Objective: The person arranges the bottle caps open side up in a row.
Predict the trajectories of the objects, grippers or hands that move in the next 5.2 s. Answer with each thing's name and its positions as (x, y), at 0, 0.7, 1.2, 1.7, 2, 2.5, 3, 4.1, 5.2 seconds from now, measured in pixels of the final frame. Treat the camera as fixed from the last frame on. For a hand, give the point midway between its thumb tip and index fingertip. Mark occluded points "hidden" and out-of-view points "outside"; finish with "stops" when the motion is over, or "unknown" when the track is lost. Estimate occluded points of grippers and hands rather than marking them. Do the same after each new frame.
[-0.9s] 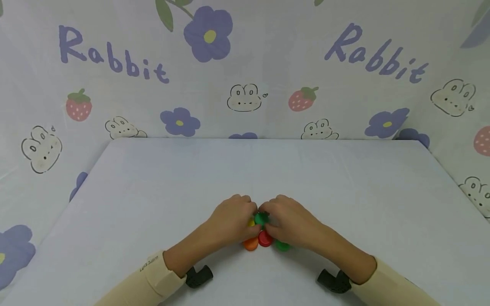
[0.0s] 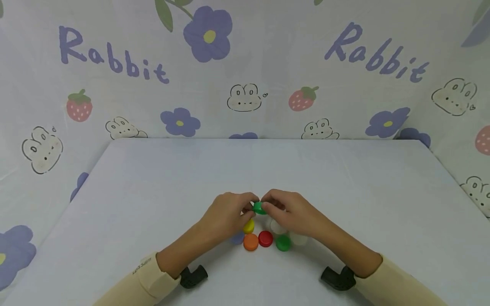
dark green bottle cap: (260, 208) (261, 207) (255, 205) (248, 199) stops
plain yellow bottle cap: (249, 227) (249, 227) (249, 227) (249, 227) (249, 227) (249, 227) (249, 227) (248, 222) (253, 212)
left hand: (259, 204) (262, 204) (257, 204) (251, 198) (249, 197) (248, 196) (244, 210) (247, 221) (254, 209)
right hand: (264, 203) (266, 197) (259, 204) (255, 198) (253, 197) (253, 195) (257, 208) (253, 219) (261, 209)

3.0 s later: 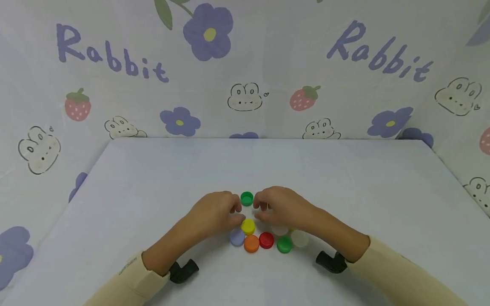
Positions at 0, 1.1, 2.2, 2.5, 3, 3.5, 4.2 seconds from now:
plain yellow bottle cap: (247, 227) (249, 224) (254, 214) (255, 212) (256, 207) (259, 205) (260, 201)
left hand: (245, 211) (247, 222) (255, 210) (257, 207) (259, 204) (260, 202) (261, 198)
right hand: (258, 209) (254, 220) (262, 210) (263, 206) (264, 203) (264, 203) (265, 199)

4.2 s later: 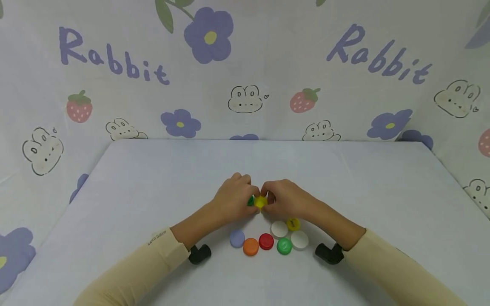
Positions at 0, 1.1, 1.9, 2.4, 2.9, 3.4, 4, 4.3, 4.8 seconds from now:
orange bottle cap: (251, 247) (251, 247) (251, 247) (252, 247) (255, 234) (259, 222) stops
left hand: (261, 200) (259, 199) (252, 240) (252, 241) (256, 230) (258, 220) (260, 217) (262, 218) (264, 216)
right hand: (265, 200) (267, 198) (262, 240) (258, 241) (260, 231) (263, 218) (266, 218) stops

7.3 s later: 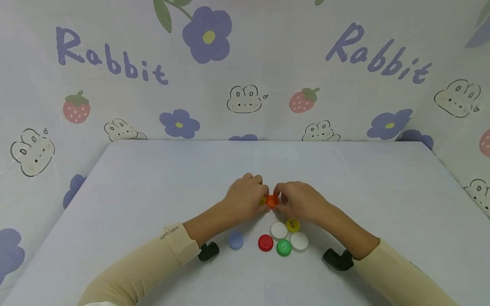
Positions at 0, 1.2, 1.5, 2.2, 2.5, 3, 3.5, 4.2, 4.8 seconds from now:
pale blue bottle cap: (235, 241) (235, 241) (235, 241) (237, 243) (240, 242) (247, 236) (250, 233) (252, 231) (271, 222)
left hand: (269, 200) (243, 224) (238, 234) (238, 237) (241, 235) (248, 232) (251, 227) (254, 226) (270, 217)
right hand: (276, 200) (268, 217) (253, 234) (246, 237) (247, 235) (252, 231) (257, 228) (259, 221) (275, 218)

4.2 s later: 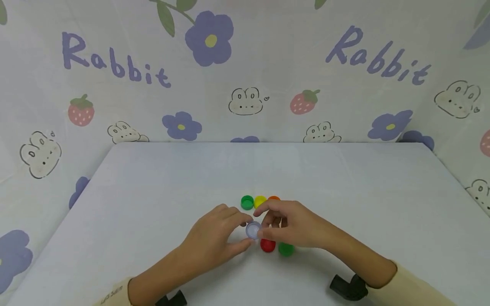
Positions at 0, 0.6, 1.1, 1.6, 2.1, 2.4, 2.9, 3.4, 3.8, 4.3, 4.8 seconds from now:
pale blue bottle cap: (254, 230) (272, 222) (286, 208) stops
left hand: (256, 226) (272, 218) (283, 204) (284, 204) (283, 202) (283, 201) (277, 204) (278, 239) (277, 243) (278, 242) (276, 239)
right hand: (260, 221) (276, 218) (288, 205) (289, 205) (288, 203) (287, 202) (293, 205) (290, 241) (290, 243) (289, 243) (285, 242)

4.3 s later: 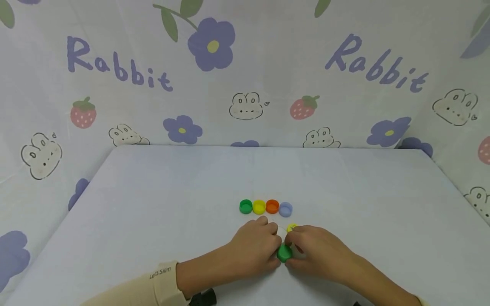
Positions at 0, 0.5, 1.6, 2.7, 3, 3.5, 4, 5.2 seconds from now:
green printed bottle cap: (284, 253) (281, 250) (279, 246) (297, 218) (299, 216) (301, 216) (301, 213) (300, 209)
left hand: (277, 246) (274, 243) (280, 241) (294, 215) (296, 213) (296, 210) (296, 210) (293, 206)
right hand: (288, 248) (284, 246) (284, 234) (298, 216) (300, 212) (301, 211) (301, 211) (299, 205)

